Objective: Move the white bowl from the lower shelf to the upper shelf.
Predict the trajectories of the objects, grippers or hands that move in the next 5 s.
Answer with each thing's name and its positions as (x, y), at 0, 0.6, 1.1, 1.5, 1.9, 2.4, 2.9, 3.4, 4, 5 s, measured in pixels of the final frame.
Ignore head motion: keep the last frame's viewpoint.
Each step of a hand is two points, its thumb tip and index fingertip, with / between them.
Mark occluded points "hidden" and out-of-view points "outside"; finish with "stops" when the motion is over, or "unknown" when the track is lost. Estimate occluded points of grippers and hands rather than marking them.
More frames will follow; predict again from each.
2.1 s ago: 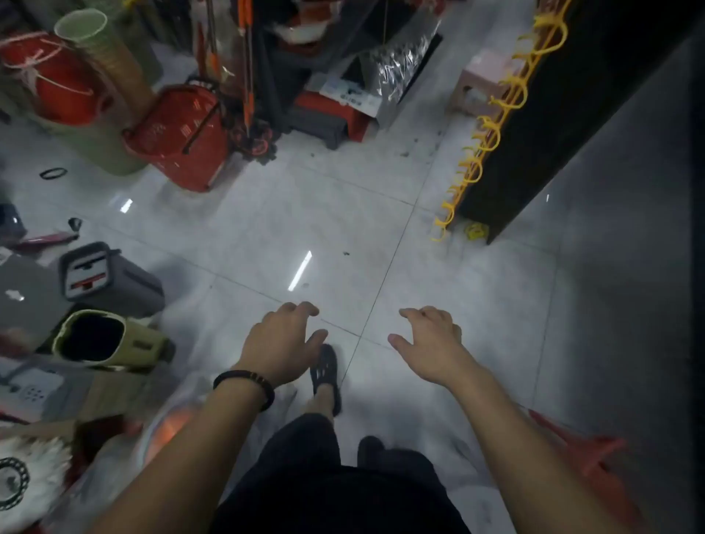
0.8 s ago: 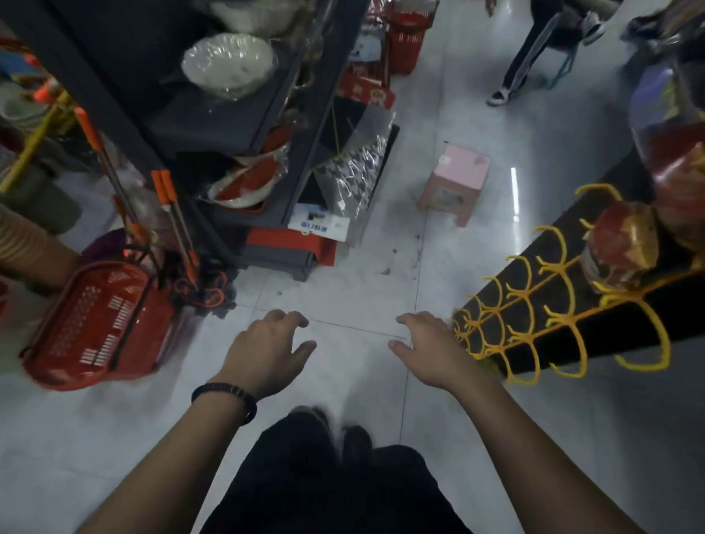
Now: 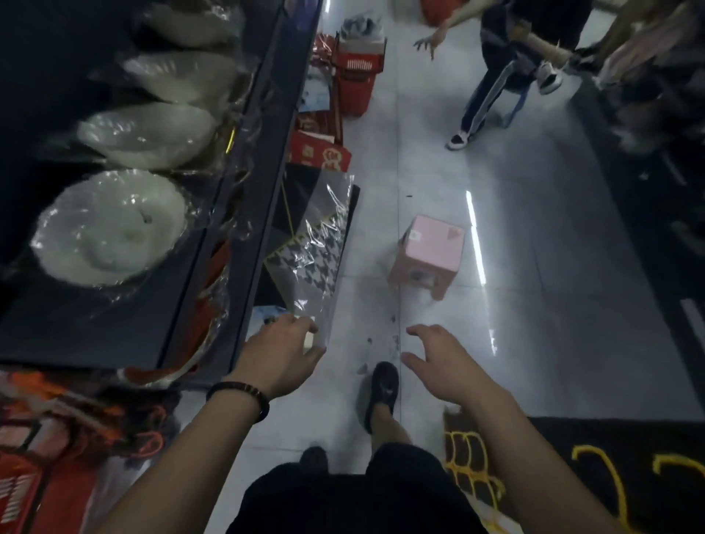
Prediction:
white scalloped bowl in plastic wrap: hidden outside outside outside outside outside outside outside outside (104, 181)
left hand: (325, 343)/(316, 328) (359, 167)/(349, 166) (335, 82)/(327, 87) (299, 13)/(294, 17) outside outside outside outside outside (147, 225)/(124, 221)
right hand: (404, 352)/(411, 328) (412, 175)/(410, 166) (380, 76)/(379, 73) (331, 22)/(324, 20) outside outside outside outside outside (168, 133)/(137, 125)

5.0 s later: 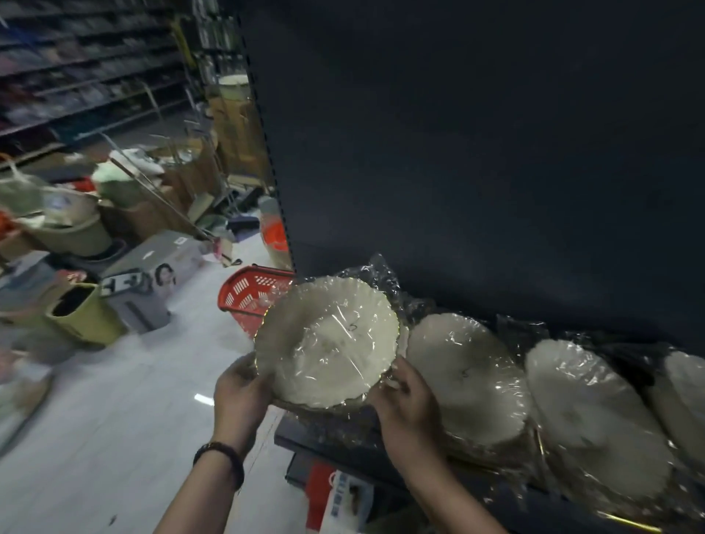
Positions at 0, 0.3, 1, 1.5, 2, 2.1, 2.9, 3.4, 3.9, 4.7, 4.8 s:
white scalloped bowl in plastic wrap: (327, 341) (327, 336) (337, 344) (317, 333) (320, 329) (321, 328) (339, 335) stops
white scalloped bowl in plastic wrap: (466, 378) (466, 378) (466, 378) (466, 378) (466, 378) (466, 378) (459, 371) (460, 369) (442, 358) (412, 315) (393, 312)
left hand: (275, 375)/(278, 358) (281, 359)/(282, 356) (302, 371)/(292, 360) (293, 356)/(280, 355) (326, 392)/(330, 387) (327, 391)/(330, 386) (428, 411)/(418, 439) (435, 400)/(435, 417) (403, 384)/(395, 401) (374, 341)/(366, 359) (346, 337)/(339, 352)
right hand: (372, 390)/(382, 362) (344, 391)/(377, 363) (322, 419)/(360, 397) (327, 402)/(335, 389) (325, 422)/(342, 375) (325, 423)/(343, 373) (446, 441)/(461, 419) (481, 447)/(501, 428) (497, 420)/(517, 401) (473, 358)/(475, 346) (449, 353)/(455, 338)

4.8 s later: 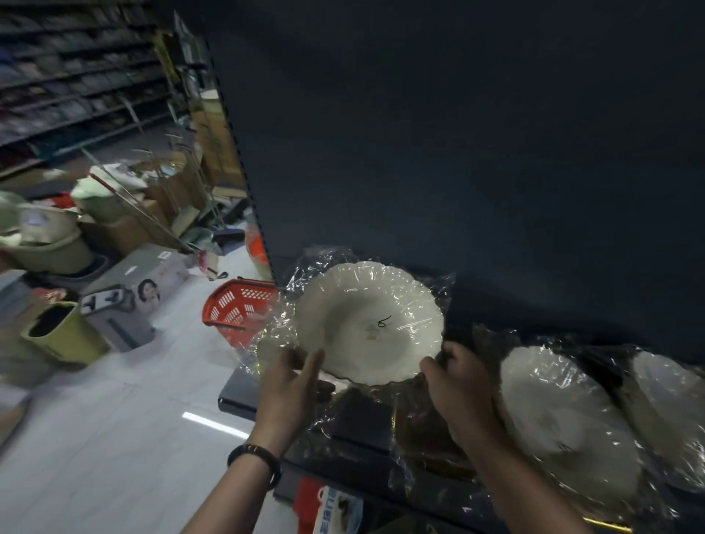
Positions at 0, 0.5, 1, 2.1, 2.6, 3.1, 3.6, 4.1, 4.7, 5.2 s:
white scalloped bowl in plastic wrap: (369, 323) (315, 331) (317, 350) (322, 342) (296, 338) (296, 338) (296, 338) (296, 338) (296, 338) hidden
white scalloped bowl in plastic wrap: (568, 422) (568, 422) (568, 422) (568, 422) (568, 422) (563, 417) (542, 413) (469, 379) (355, 342) (325, 338)
left hand: (319, 350)/(312, 365) (256, 359)/(251, 367) (256, 375)/(250, 363) (266, 367)/(247, 359) (463, 403)/(456, 399) (508, 408)/(516, 406) (493, 407)/(494, 397) (425, 405)/(413, 395) (299, 361)/(294, 364) (267, 361)/(271, 369)
right hand: (422, 362)/(428, 347) (354, 351)/(367, 337) (347, 369)/(362, 344) (363, 363)/(374, 349) (548, 417)/(543, 408) (644, 502)/(634, 515) (617, 491)/(612, 501) (542, 437)/(536, 435) (409, 372)/(414, 369) (370, 353)/(378, 334)

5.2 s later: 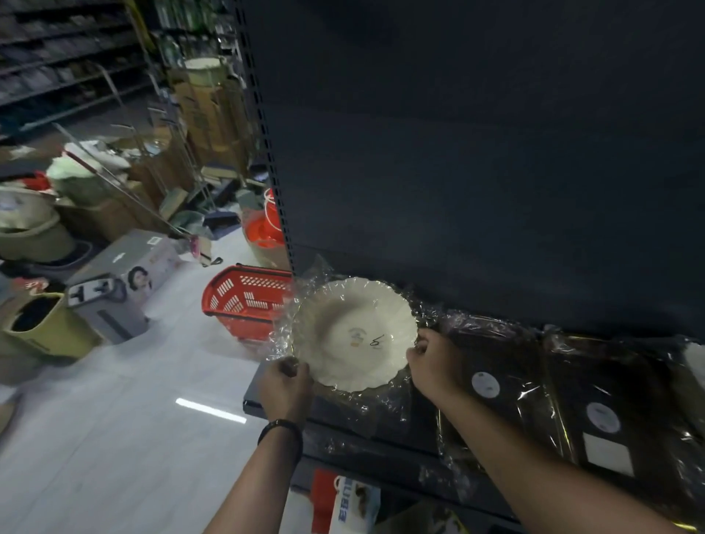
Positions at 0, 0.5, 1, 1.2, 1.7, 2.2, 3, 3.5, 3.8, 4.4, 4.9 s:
white scalloped bowl in plastic wrap: (355, 334) (350, 336) (347, 336) (340, 331) (340, 331) (340, 331) (340, 331) (340, 331) (340, 331) hidden hidden
white scalloped bowl marked 9: (696, 366) (696, 366) (696, 366) (696, 366) (696, 366) outside (703, 409) (614, 378) (541, 358) (375, 330) (347, 332)
left hand: (304, 363)/(308, 371) (300, 360)/(293, 346) (318, 360)/(296, 341) (412, 378)/(413, 368) (671, 412)/(671, 408) outside outside (625, 404)/(616, 397) (530, 364)/(528, 377) (336, 382)/(326, 362) (314, 371)/(297, 357)
right hand: (413, 351)/(419, 330) (403, 350)/(409, 333) (420, 348)/(418, 341) (476, 365)/(469, 359) outside outside outside outside (624, 418)/(630, 409) (428, 363)/(430, 367) (395, 361)/(405, 357)

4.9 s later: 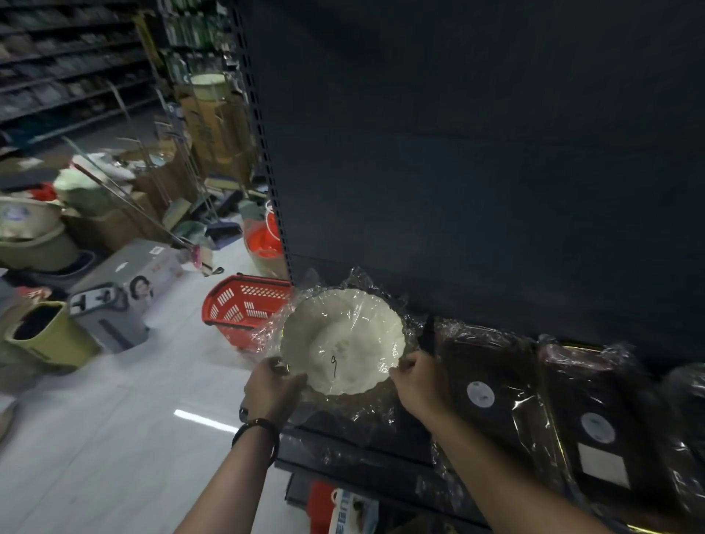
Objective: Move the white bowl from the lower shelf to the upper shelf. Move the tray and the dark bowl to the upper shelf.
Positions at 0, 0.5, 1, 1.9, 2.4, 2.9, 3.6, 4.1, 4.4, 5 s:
white scalloped bowl marked 9: (343, 340) (345, 342) (341, 340) (326, 337) stops
pink wrapped tray with square label: (601, 435) (601, 435) (601, 435) (601, 435) (592, 428) (600, 427) (501, 401) (486, 400) (483, 400) (480, 400)
left hand: (309, 378)/(292, 364) (305, 383)/(291, 361) (329, 375)/(308, 351) (566, 496)/(567, 491) (541, 484)/(559, 485) (565, 458)/(557, 472) (473, 446)/(477, 445) (442, 433)/(451, 426) (445, 430)/(450, 419) (576, 442)/(582, 442)
right hand: (389, 369)/(399, 365) (388, 368)/(400, 341) (411, 369)/(408, 352) outside (699, 523)/(686, 532) (690, 524)/(686, 524) (580, 484)/(583, 484) (558, 463)/(558, 450) (557, 469)/(544, 449) (700, 466)/(689, 462)

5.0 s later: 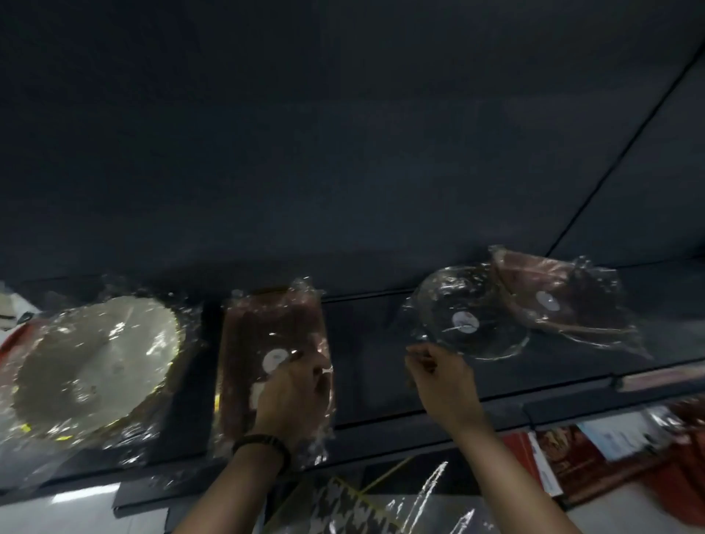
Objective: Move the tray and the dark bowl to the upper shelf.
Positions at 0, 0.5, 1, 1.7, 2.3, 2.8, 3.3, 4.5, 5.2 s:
pink wrapped tray with gold handles: (560, 297) (560, 297) (559, 294) (559, 299) (439, 336) (298, 362) (278, 356) (272, 359) (272, 359)
left hand: (325, 375)/(332, 372) (501, 338)/(500, 325) (529, 331)/(524, 317) (500, 329)/(494, 316) (374, 346)/(368, 338) (230, 406)/(237, 394) (216, 401)/(222, 403) (407, 360)/(404, 353) (525, 357)/(519, 348)
right hand: (410, 356)/(405, 355) (580, 340)/(573, 347) (564, 307)/(552, 321) (585, 318)/(585, 322) (484, 370)/(479, 363) (348, 387)/(336, 385) (321, 366)/(313, 355) (448, 348)/(444, 351) (600, 353)/(592, 334)

